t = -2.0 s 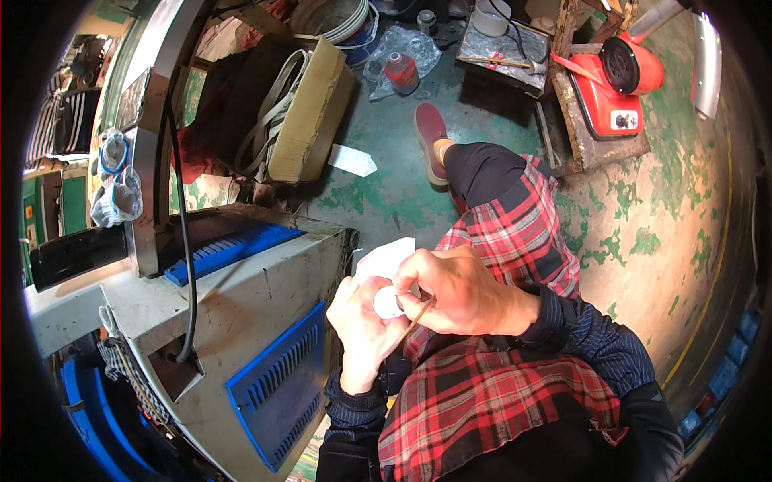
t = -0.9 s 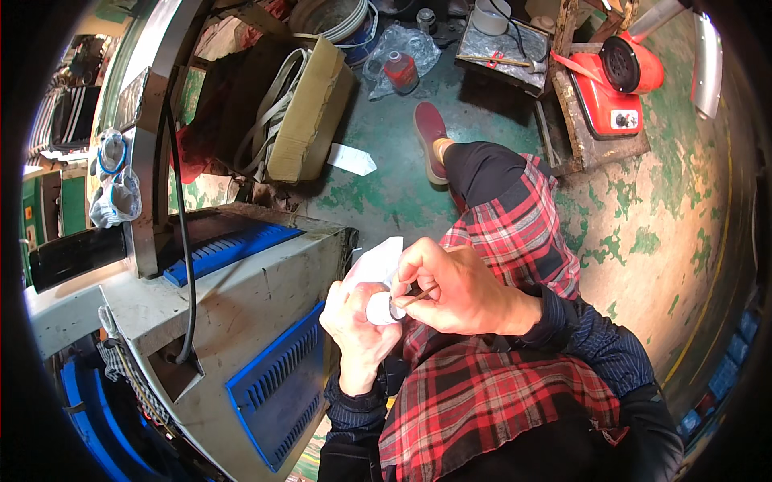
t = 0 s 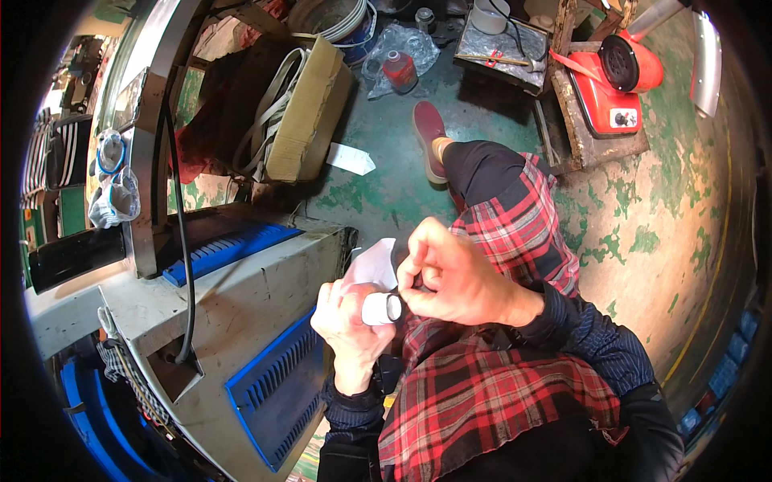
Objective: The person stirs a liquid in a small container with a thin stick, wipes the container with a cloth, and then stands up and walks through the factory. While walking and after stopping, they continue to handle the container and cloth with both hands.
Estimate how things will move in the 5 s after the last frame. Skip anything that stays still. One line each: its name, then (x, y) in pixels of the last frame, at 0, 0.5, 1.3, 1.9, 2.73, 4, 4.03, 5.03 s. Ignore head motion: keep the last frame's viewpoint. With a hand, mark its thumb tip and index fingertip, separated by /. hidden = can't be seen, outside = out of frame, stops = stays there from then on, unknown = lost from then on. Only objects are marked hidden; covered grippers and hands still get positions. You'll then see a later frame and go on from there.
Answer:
small white plastic bottle: (380, 308) (362, 311) (357, 315) (372, 312) (377, 315) (353, 299) (355, 298) (357, 280)
thin wooden stick: (415, 286) (428, 244) hidden hidden (417, 247) (572, 137) (581, 129) (491, 60)
left hand: (377, 305)/(372, 293) (379, 313)/(373, 301) (379, 321)/(374, 304) (385, 310)/(379, 295) (393, 295)/(378, 291) (372, 299)/(365, 287) (373, 297)/(366, 285) (378, 277)/(368, 272)
right hand: (407, 293)/(419, 261) (403, 291)/(410, 253) (416, 256)/(408, 234) (393, 288)/(380, 251) (390, 303)/(392, 275) (538, 128)/(537, 120) (549, 114)/(548, 108) (499, 73)/(497, 65)

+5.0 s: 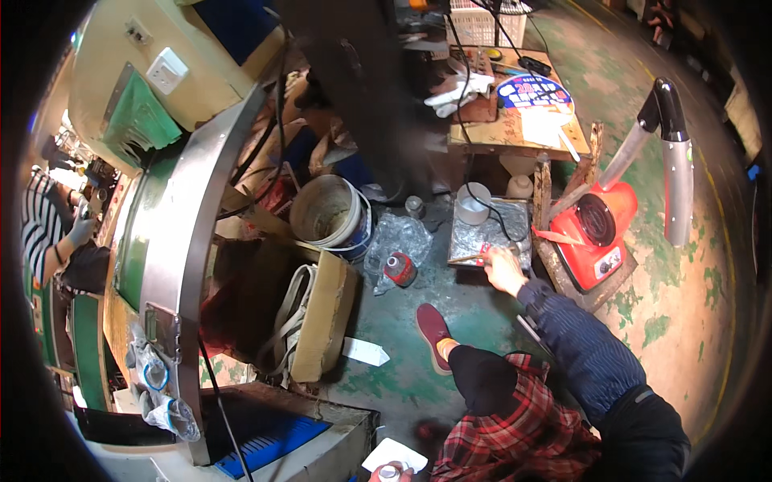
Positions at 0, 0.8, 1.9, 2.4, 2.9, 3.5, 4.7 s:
small white plastic bottle: (388, 472) (425, 479) outside outside outside outside (501, 432)
white folded cloth: (394, 455) (431, 467) outside outside outside (425, 472) (443, 457)
left hand: (406, 470)/(396, 465) (437, 480)/(432, 473) outside outside outside outside/(441, 481) (441, 478)/(437, 454)
right hand: (489, 269)/(486, 260) outside outside outside outside outside (503, 439)/(492, 423)

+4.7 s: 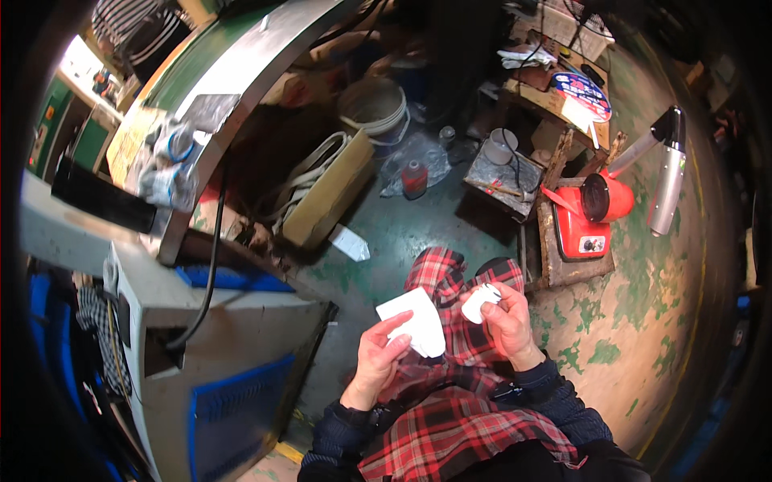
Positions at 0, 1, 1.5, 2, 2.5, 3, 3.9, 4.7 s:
small white plastic bottle: (479, 304) (485, 308) (619, 353) (669, 407) hidden hidden hidden hidden
white folded cloth: (414, 321) (458, 288) (605, 338) hidden hidden hidden hidden hidden
left hand: (405, 343)/(408, 317) (428, 298)/(428, 293) (665, 187)/(656, 185) unknown
right hand: (479, 308)/(472, 293) (480, 318)/(483, 311) (619, 353)/(618, 342) (671, 409)/(672, 395) unknown

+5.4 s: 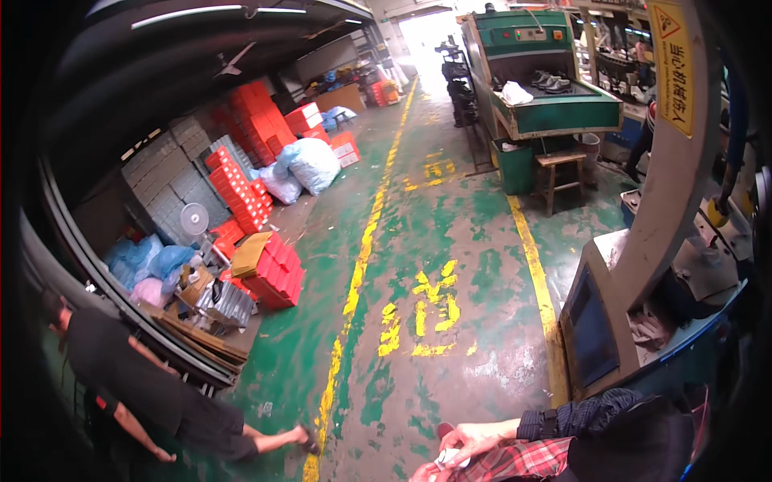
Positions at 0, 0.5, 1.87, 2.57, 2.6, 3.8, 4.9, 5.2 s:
small white plastic bottle: (449, 455) (421, 340) (485, 160) (528, 135) (529, 135) (488, 148) (449, 179) (450, 184)
white folded cloth: (460, 464) (406, 340) (451, 151) (483, 132) (485, 133) hidden hidden hidden
white round bottle cap: hidden hidden hidden hidden hidden hidden (489, 148) (484, 170)
left hand: (447, 469)/(447, 466) (401, 344)/(403, 341) (450, 152)/(451, 151) (483, 132)/(481, 133) (484, 132)/(482, 133) (485, 158)/(487, 161) (504, 147)/(492, 153) (490, 168)/(485, 180)
right hand: (451, 465)/(446, 457) (416, 330)/(409, 340) (488, 156)/(483, 159) (531, 131)/(529, 136) (531, 132)/(530, 136) (491, 146)/(491, 149) (450, 179)/(452, 182) (453, 182)/(453, 187)

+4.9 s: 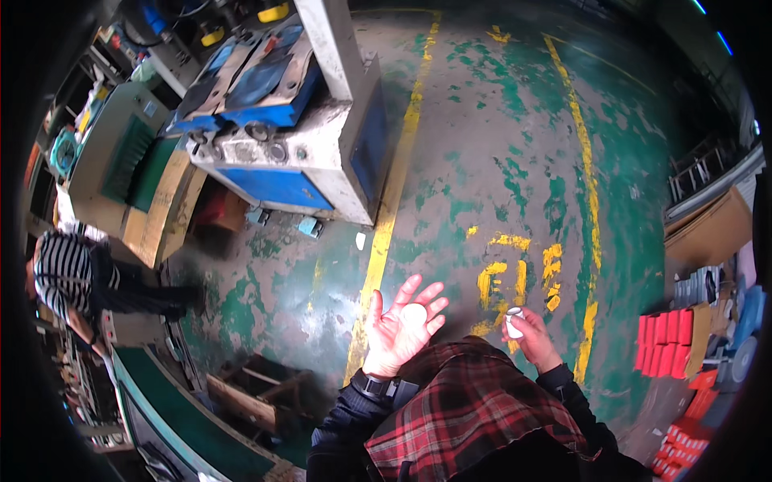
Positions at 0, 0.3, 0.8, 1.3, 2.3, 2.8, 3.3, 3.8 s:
small white plastic bottle: (514, 323) (527, 265) (565, 162) (549, 107) outside outside outside outside
white round bottle cap: (414, 315) (457, 244) (546, 158) (519, 74) outside outside outside hidden
left hand: (375, 291)/(419, 276) (445, 237)/(462, 220) (550, 154)/(548, 147) (549, 103)/(546, 104) outside outside outside outside
right hand: (513, 319)/(507, 316) (521, 267)/(519, 263) (561, 164)/(555, 155) (545, 108)/(542, 100) (482, 1)/outside outside outside outside

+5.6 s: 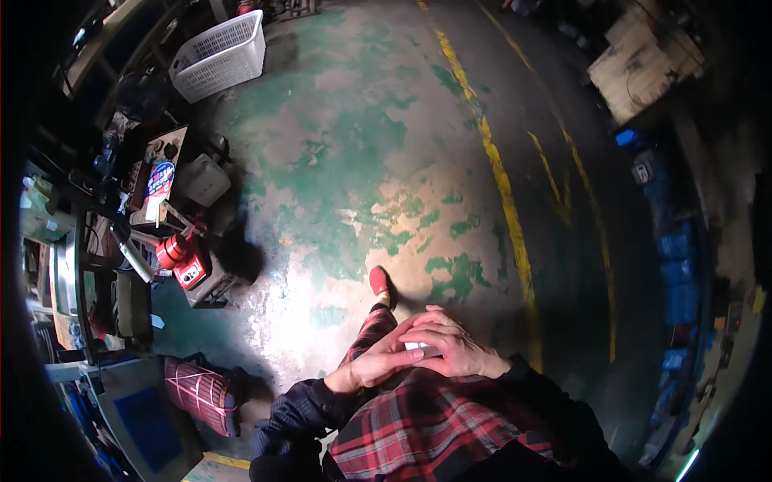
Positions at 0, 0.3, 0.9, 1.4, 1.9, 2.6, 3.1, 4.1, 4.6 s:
small white plastic bottle: (417, 347) (415, 261) (410, 136) (432, 201) (432, 231) (430, 230) (413, 250) hidden hidden
left hand: (419, 351)/(424, 313) (416, 240)/(427, 221) (419, 124)/(412, 121) (437, 193)/(426, 196) (435, 227)/(426, 225) (433, 226)/(424, 223) (414, 244)/(407, 250) (435, 311)/(438, 312) (377, 385)/(381, 380)
right hand: (416, 359)/(405, 337) (411, 254)/(396, 227) (425, 145)/(392, 135) (419, 179)/(409, 187) (397, 214)/(399, 213) (409, 223)/(413, 221) (431, 130)/(431, 129) (309, 232)/(308, 231) (247, 362)/(249, 354)

